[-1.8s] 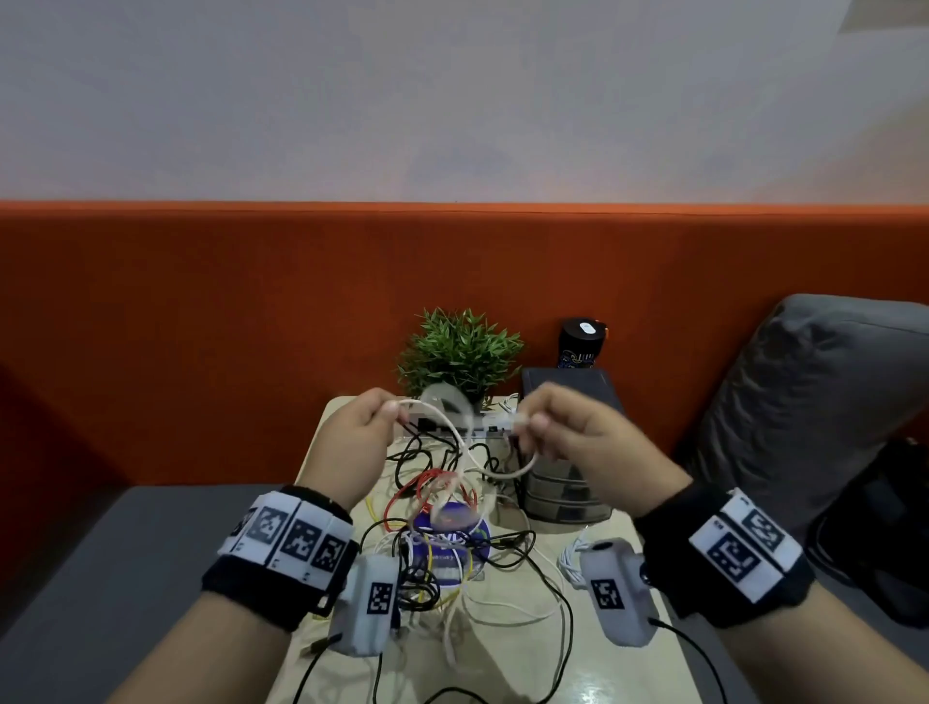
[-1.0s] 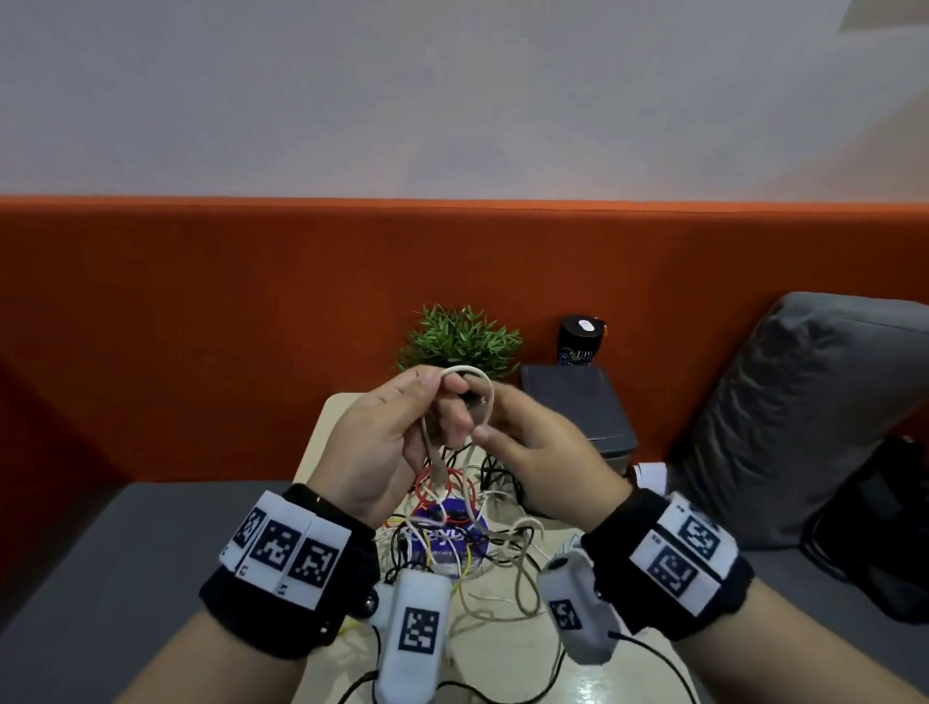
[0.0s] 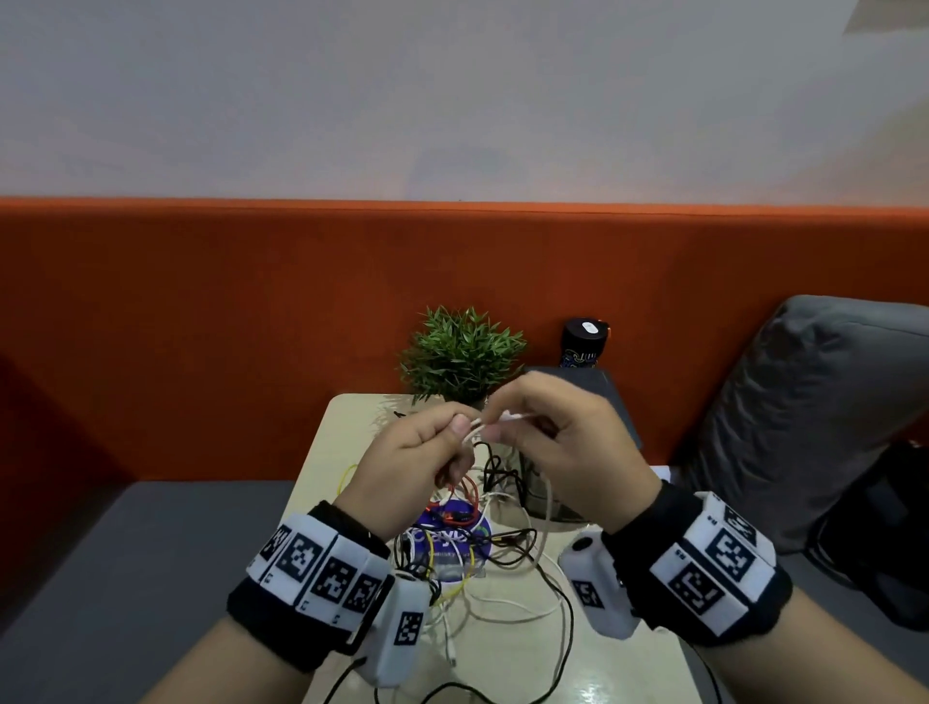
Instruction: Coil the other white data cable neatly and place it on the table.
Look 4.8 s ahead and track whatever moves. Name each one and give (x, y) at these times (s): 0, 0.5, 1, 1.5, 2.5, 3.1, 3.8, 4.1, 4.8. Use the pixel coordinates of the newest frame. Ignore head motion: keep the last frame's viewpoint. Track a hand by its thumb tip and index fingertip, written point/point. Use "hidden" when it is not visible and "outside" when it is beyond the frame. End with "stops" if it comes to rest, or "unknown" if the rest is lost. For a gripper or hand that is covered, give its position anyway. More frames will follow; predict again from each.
white data cable: (486, 424) (491, 402) (459, 404) (467, 426) (492, 451) (452, 421) (456, 406) (469, 410) (402, 380)
left hand: (464, 415)/(501, 422) (472, 405)/(493, 451) (441, 383)/(475, 390) (470, 433)/(472, 428) (486, 453)/(467, 469) (413, 378)/(427, 402) (412, 384)/(424, 401) (439, 386)/(450, 414) (350, 345)/(373, 358)
right hand: (479, 427)/(485, 426) (503, 390)/(496, 389) (469, 467)/(452, 439) (486, 462)/(457, 464) (505, 429)/(498, 432) (497, 449)/(484, 447) (529, 415)/(519, 423) (519, 462)/(483, 462) (515, 441)/(511, 465)

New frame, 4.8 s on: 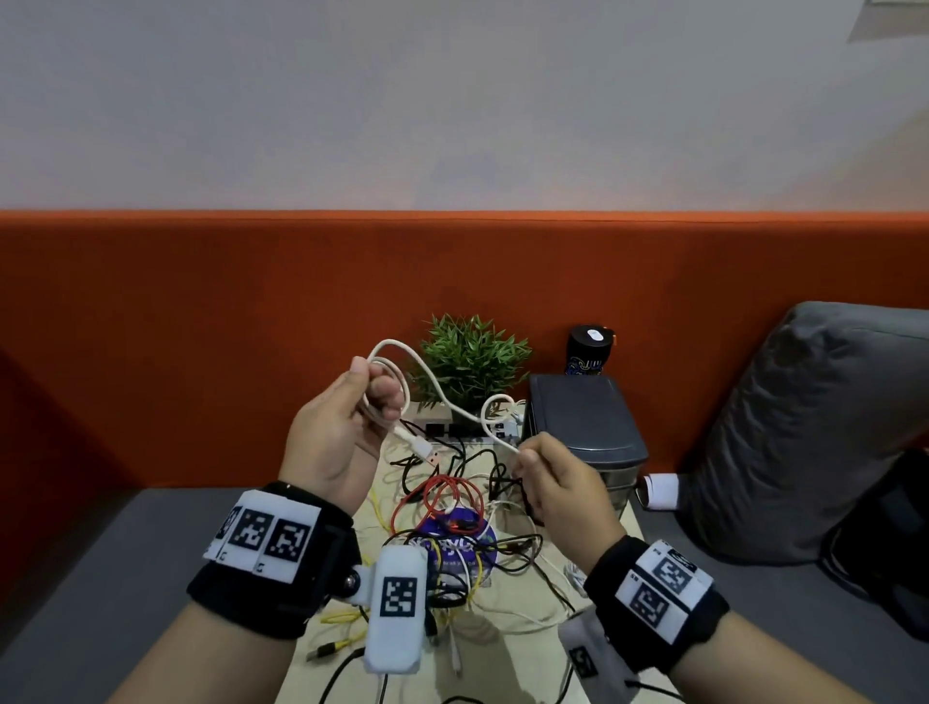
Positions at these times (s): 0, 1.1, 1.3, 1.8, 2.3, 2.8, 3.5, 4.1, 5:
white data cable: (406, 389) (485, 437) (482, 431) (455, 422) (472, 429) (445, 402) (472, 447) (448, 430) (465, 424)
left hand: (356, 355)/(378, 368) (466, 448)/(458, 462) (474, 437)/(466, 453) (463, 397)/(458, 419) (470, 439)/(465, 456) (444, 393)/(453, 385) (477, 447)/(469, 456) (406, 414)/(403, 444) (457, 411)/(489, 415)
right hand: (520, 450)/(515, 474) (529, 416)/(538, 417) (551, 388)/(547, 403) (464, 475)/(472, 506) (574, 367)/(565, 384) (441, 522)/(420, 490) (500, 459)/(510, 460) (573, 396)/(570, 364) (466, 484)/(448, 447)

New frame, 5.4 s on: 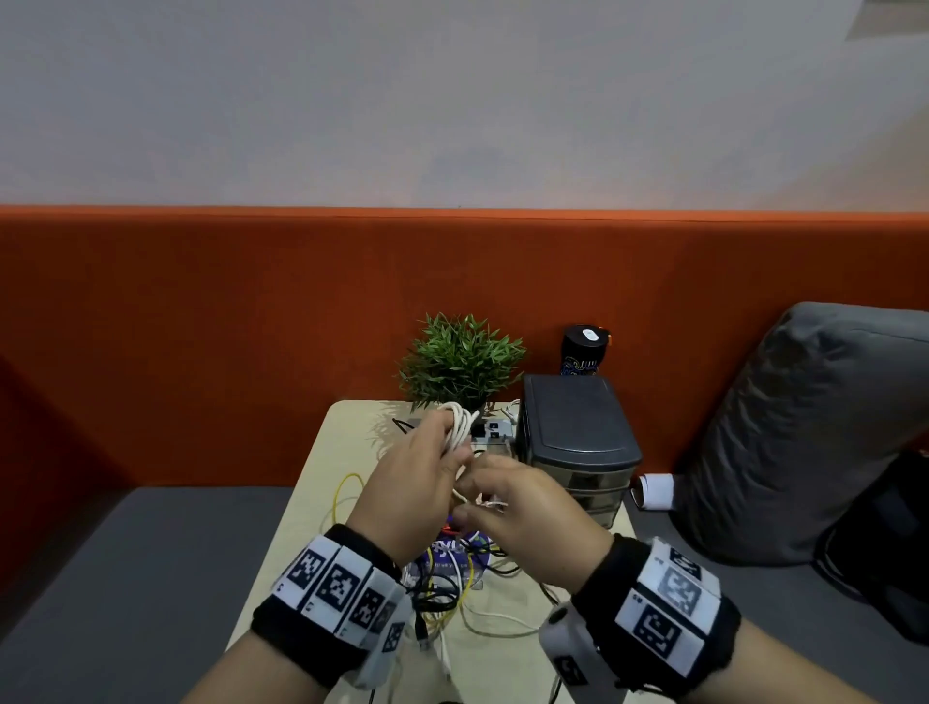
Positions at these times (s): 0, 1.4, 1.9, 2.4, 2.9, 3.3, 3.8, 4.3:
white data cable: (459, 428) (475, 449) (477, 441) (477, 450) (477, 448) (468, 449) (490, 452) (498, 435)
left hand: (461, 440)/(461, 428) (481, 452)/(494, 451) (481, 456)/(489, 443) (460, 422)/(473, 416) (462, 428)/(467, 431) (452, 427)/(454, 430) (478, 435)/(487, 428) (481, 425)/(493, 408)
right hand: (452, 506)/(447, 510) (485, 466)/(479, 434) (485, 452)/(489, 408) (489, 469)/(470, 427) (496, 467)/(510, 485) (515, 467)/(512, 458) (498, 471)/(506, 479) (481, 446)/(474, 448)

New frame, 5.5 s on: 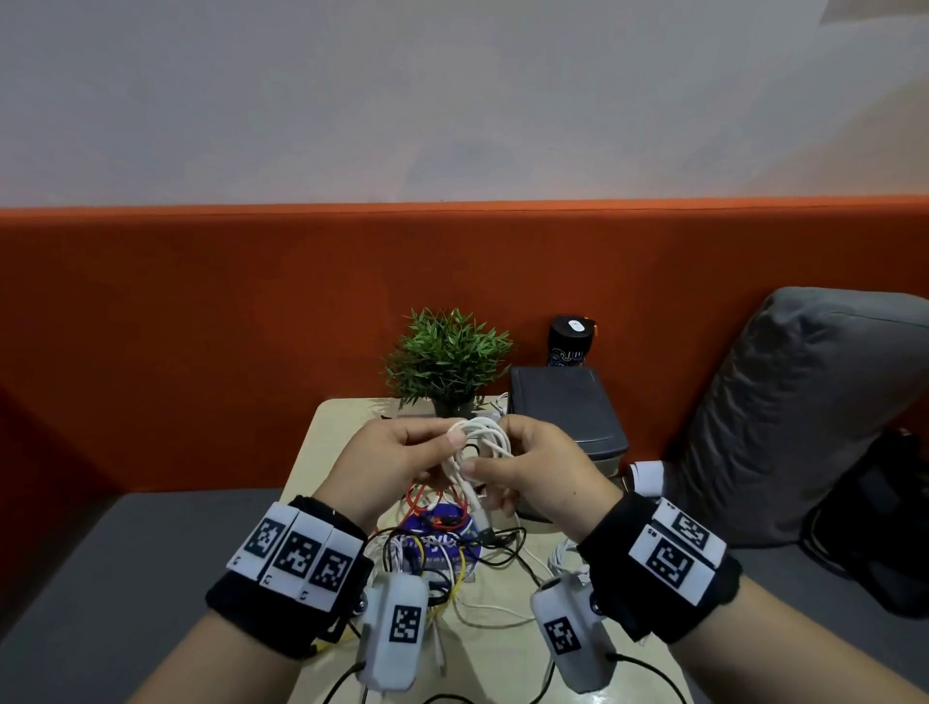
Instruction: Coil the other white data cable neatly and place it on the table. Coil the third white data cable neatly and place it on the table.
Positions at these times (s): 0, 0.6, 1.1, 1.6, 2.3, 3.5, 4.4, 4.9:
white data cable: (478, 447) (491, 487) (583, 577) (585, 624) stops
white data cable: (483, 615) (483, 615) (483, 615) (502, 614) (445, 456) (439, 464) (401, 422) (416, 383)
left hand: (462, 435)/(475, 424) (466, 487)/(492, 464) (460, 583)/(479, 584) (482, 626)/(496, 623) (386, 450)/(398, 451) (444, 415)/(445, 413) (413, 423)/(427, 450) (422, 402)/(459, 406)
right hand: (460, 466)/(475, 453) (505, 473)/(505, 473) (601, 566)/(605, 578) (618, 616)/(617, 620) (505, 520)/(481, 524) (416, 342)/(409, 372) (437, 408)/(433, 420) (464, 371)/(453, 383)

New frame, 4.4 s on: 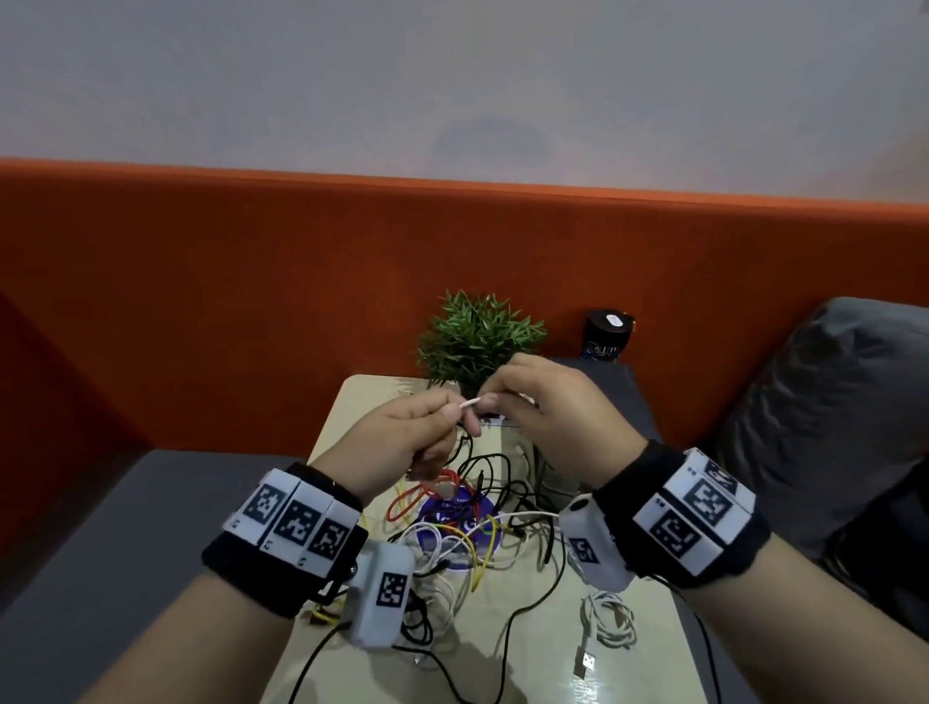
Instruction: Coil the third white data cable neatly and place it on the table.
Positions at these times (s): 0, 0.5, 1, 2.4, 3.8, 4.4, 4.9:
white data cable: (472, 402) (493, 363) (436, 404) (441, 382) (386, 360) (473, 397) (438, 388)
left hand: (458, 405)/(471, 433) (477, 384)/(514, 392) (436, 364)/(458, 361) (412, 344)/(442, 347) (382, 350)/(404, 341) (452, 399)/(478, 425) (435, 396)/(453, 402)
right hand: (483, 391)/(478, 404) (513, 356)/(501, 368) (450, 467)/(430, 453) (464, 455)/(443, 469) (428, 486)/(426, 519) (499, 362)/(483, 363) (440, 438)/(438, 457)

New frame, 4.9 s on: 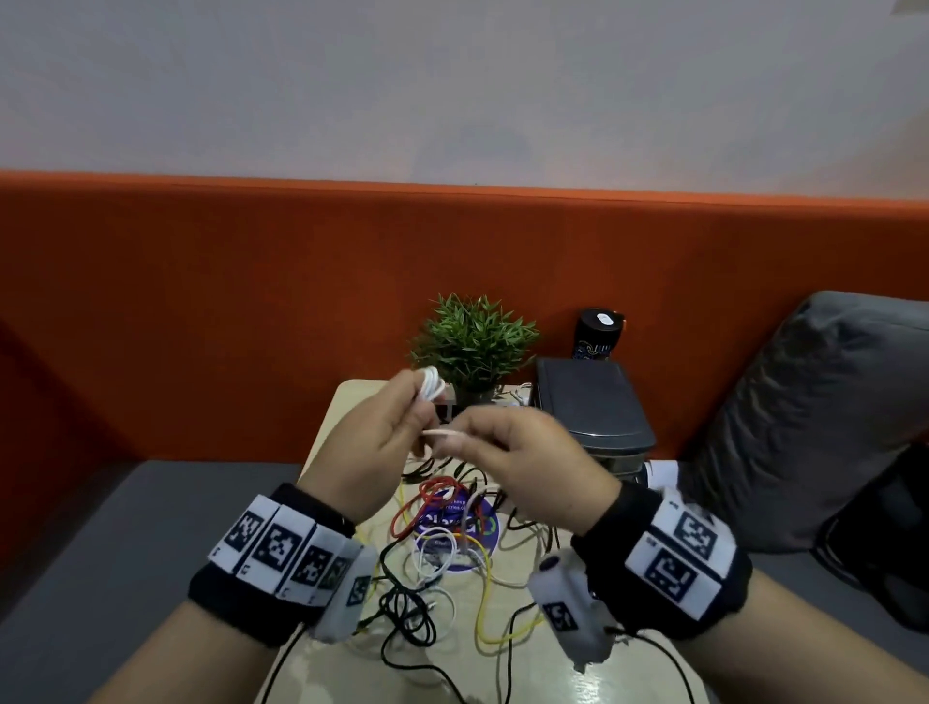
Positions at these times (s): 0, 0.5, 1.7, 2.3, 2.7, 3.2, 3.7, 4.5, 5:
white data cable: (433, 390) (469, 388) (461, 420) (449, 409) (464, 421) (449, 416) (473, 419) (484, 422) (467, 418)
left hand: (430, 398)/(447, 404) (446, 365)/(468, 407) (439, 391)/(453, 429) (422, 380)/(434, 416) (452, 389)/(454, 428) (425, 388)/(438, 424) (449, 396)/(463, 431) (459, 401)/(479, 428) (443, 392)/(460, 417)
right hand: (436, 440)/(434, 459) (478, 387)/(460, 384) (476, 421)/(457, 394) (494, 426)/(482, 416) (505, 412)/(513, 450) (507, 439)/(493, 451) (476, 440)/(459, 425) (478, 424)/(481, 399) (491, 439)/(475, 433)

